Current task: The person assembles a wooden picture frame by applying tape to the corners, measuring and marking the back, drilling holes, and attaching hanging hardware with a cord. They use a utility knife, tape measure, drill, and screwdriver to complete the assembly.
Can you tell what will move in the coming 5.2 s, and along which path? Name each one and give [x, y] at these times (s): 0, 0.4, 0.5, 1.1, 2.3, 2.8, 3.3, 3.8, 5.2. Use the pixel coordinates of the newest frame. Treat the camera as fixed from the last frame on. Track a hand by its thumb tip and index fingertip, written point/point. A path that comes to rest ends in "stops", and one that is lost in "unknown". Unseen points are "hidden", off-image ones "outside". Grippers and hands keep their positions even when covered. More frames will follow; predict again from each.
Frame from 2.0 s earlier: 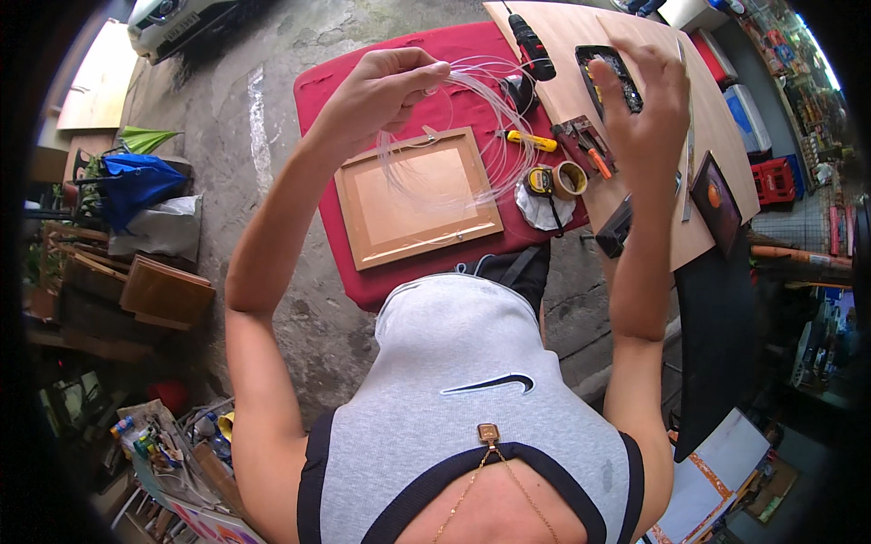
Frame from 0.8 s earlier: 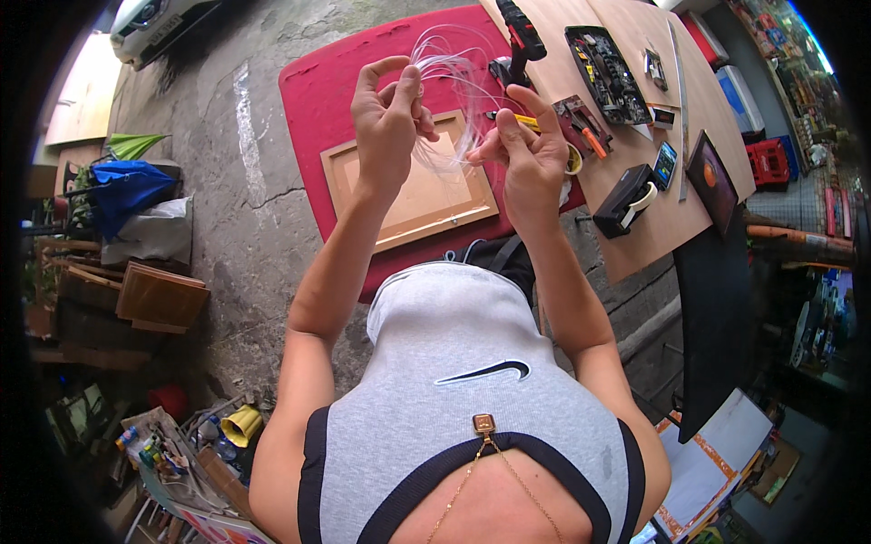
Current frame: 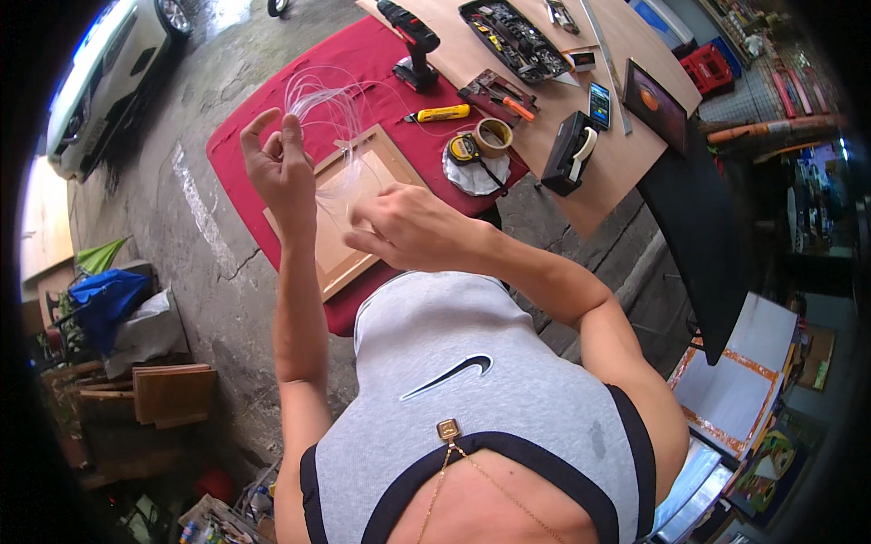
coil of clear nylon cord: [327, 136] [328, 124] [332, 126] [315, 115] [215, 126] [235, 158] [281, 175] stops
left hand: [291, 115]/[280, 114] [283, 109]/[271, 106] [294, 109]/[280, 108] [267, 100]/[247, 98] [142, 125]/[133, 131] [185, 153]/[183, 158] [268, 152]/[243, 162] [283, 150]/[281, 166] [325, 160]/[336, 161]
right hand: [358, 242]/[367, 229] [368, 294]/[374, 287] [330, 228]/[337, 245] [315, 220]/[311, 238] [442, 284]/[445, 276] [756, 246]/[749, 251] [572, 201]/[562, 200] [551, 221]/[541, 218] [570, 41]/[521, 28]

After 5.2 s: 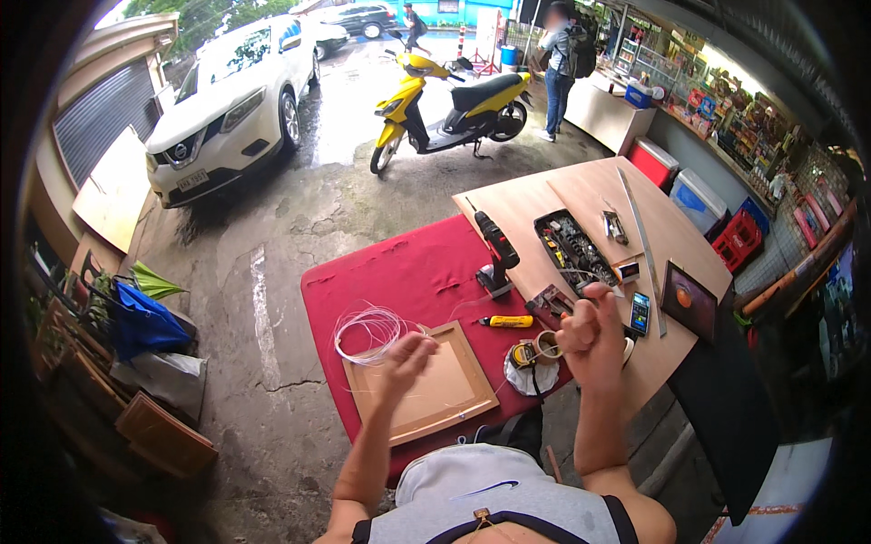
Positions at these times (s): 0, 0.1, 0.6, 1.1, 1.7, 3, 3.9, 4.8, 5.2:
left hand: [426, 347]/[434, 350] [461, 354]/[471, 360] [452, 382]/[457, 393] [453, 415]/[452, 423] [461, 427]/[457, 431] [457, 443]/[464, 446] [441, 441]/[447, 445] [385, 399]/[360, 393] [422, 401]/[425, 401]
right hand: [614, 298]/[585, 291] [593, 305]/[565, 297] [558, 306]/[542, 316] [534, 304]/[532, 317] [515, 326]/[515, 328] [422, 339]/[422, 338] [417, 339]/[421, 334] [423, 389]/[430, 386] [424, 385]/[429, 386]

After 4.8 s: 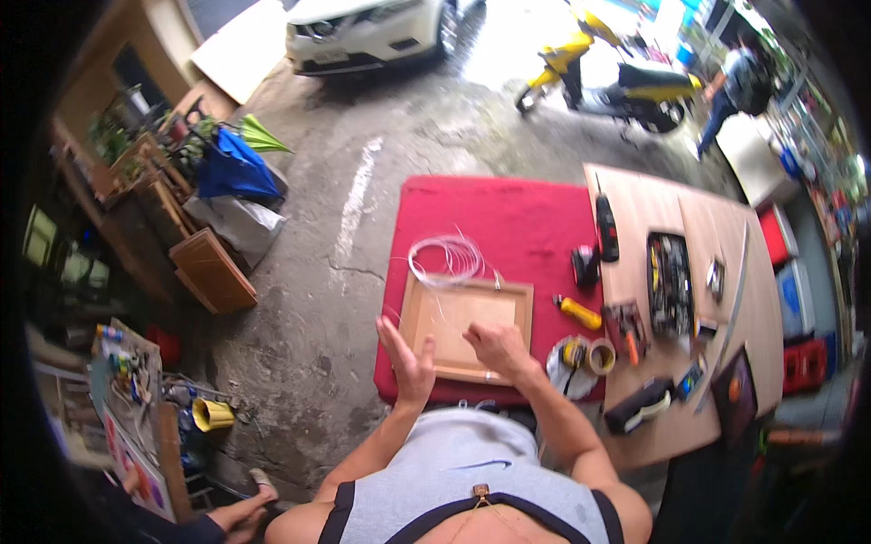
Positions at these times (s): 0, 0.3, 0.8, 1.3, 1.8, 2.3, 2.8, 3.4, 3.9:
cut length of clear nylon cord: hidden hidden hidden hidden hidden hidden [413, 356] [392, 327] hidden
yellow utility knife: [578, 311] [578, 311] [578, 311] [565, 304] [536, 330] [527, 336] [573, 311] [582, 321] [582, 321]
left hand: [426, 329]/[407, 312] [459, 348]/[462, 349] [499, 341]/[506, 336] [476, 326]/[475, 333] [499, 324]/[492, 327] [507, 336]/[500, 338] [416, 307]/[417, 308] [182, 365]/[183, 348] [282, 533]/[281, 532]
right hand: [466, 337]/[474, 338] [467, 336]/[472, 338] [499, 322]/[490, 323] [563, 309]/[564, 298] [534, 342]/[538, 320] [521, 346]/[534, 324] [568, 316]/[580, 304] [468, 301]/[465, 273] [418, 270]/[420, 268]

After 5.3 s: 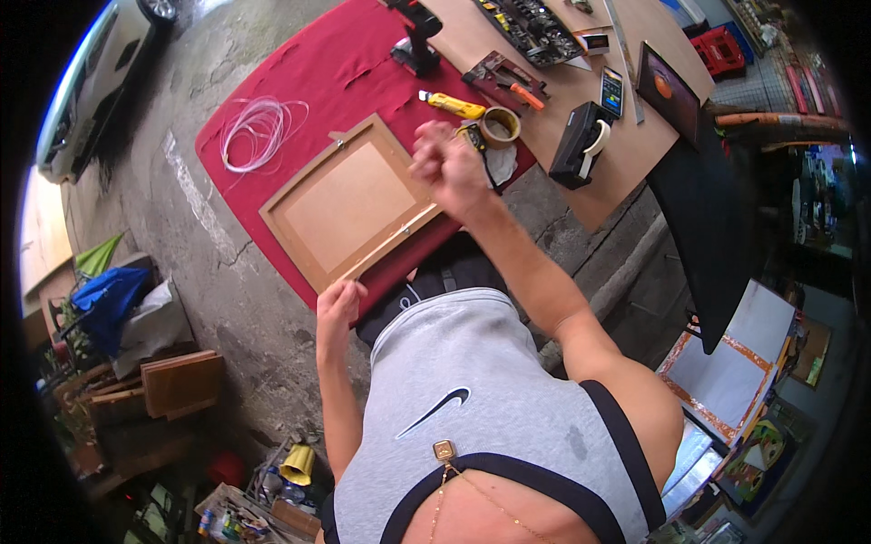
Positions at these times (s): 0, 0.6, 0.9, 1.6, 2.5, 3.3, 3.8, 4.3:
cut length of clear nylon cord: [388, 224] [483, 174] [449, 104] [503, 167] [420, 228] [422, 264] [406, 196] [376, 225]
left hand: [349, 283]/[361, 293] [323, 231]/[320, 214] [460, 163]/[464, 140] [474, 185]/[470, 165] [384, 196]/[376, 177] [359, 242]/[346, 241] [340, 157]/[342, 146] [343, 147]/[345, 142]
right hand: [430, 125]/[423, 135] [534, 84]/[530, 89] [467, 116]/[463, 128] [483, 92]/[477, 103] [398, 190]/[391, 203] [370, 233]/[375, 243] [397, 144]/[397, 150] [363, 146]/[367, 152]

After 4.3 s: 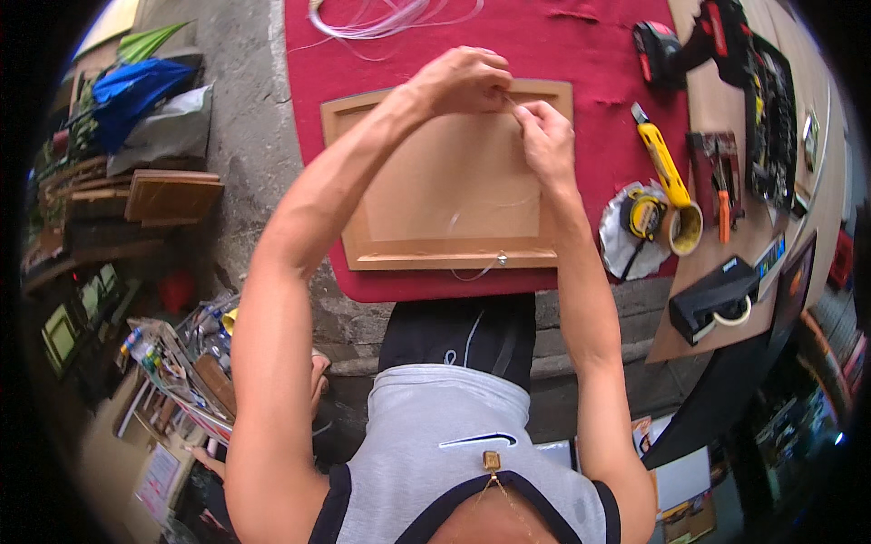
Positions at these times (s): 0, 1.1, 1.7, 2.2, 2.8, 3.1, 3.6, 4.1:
cut length of clear nylon cord: [470, 218] [467, 199] [493, 122] [502, 148] [503, 147] [507, 149] [500, 150] [500, 155]
left hand: [495, 92]/[504, 87] [481, 88]/[484, 80] [493, 210]/[501, 206] [496, 214]/[501, 213] [493, 207]/[496, 212] [497, 219]/[500, 214] [501, 223]/[508, 217] [494, 222]/[494, 216]
right hand: [522, 109]/[520, 118] [499, 90]/[495, 101] [531, 165]/[515, 151] [519, 189]/[509, 175] [503, 206]/[498, 198] [507, 207]/[505, 206] [506, 212]/[500, 210] [507, 213]/[506, 218]

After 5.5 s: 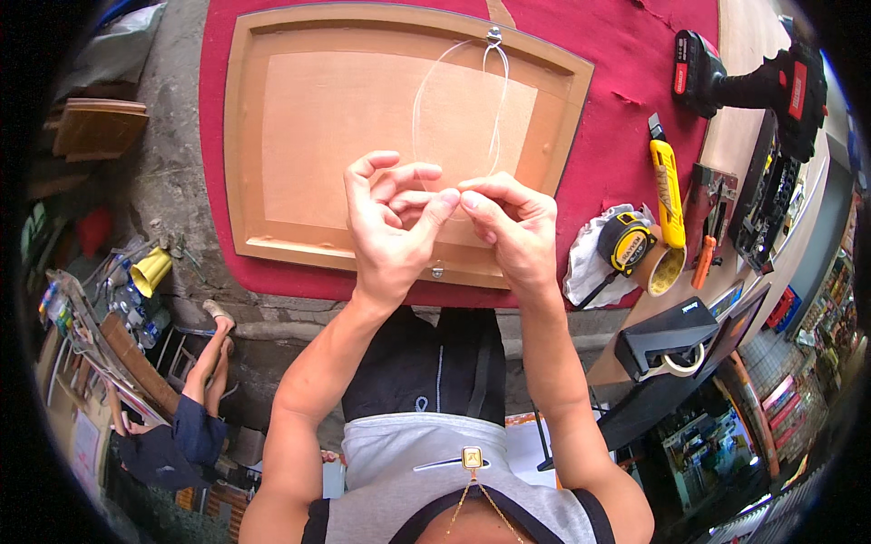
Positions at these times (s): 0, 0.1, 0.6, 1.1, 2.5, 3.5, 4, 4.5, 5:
cut length of clear nylon cord: [456, 116] [456, 116] [457, 115] [453, 112] [469, 167] [452, 197] [475, 135] [466, 151] [490, 200]
wooden picture frame: [397, 140] [397, 140] [397, 140] [397, 140] [397, 140] [397, 140] [397, 140] [406, 120] [427, 204]
left hand: [448, 195]/[422, 161] [451, 190]/[440, 171] [450, 195]/[448, 207] [430, 249]/[431, 259] [427, 184]/[407, 131] [445, 206]/[439, 190] [449, 208]/[442, 200] [294, 179]/[257, 156] [455, 242]/[458, 238]
right hand: [466, 200]/[462, 191] [465, 199]/[459, 190] [465, 202]/[459, 183] [447, 217]/[451, 198] [436, 280]/[435, 279] [432, 323]/[429, 321] [439, 233]/[437, 226] [429, 229]/[428, 229] [446, 300]/[438, 286]

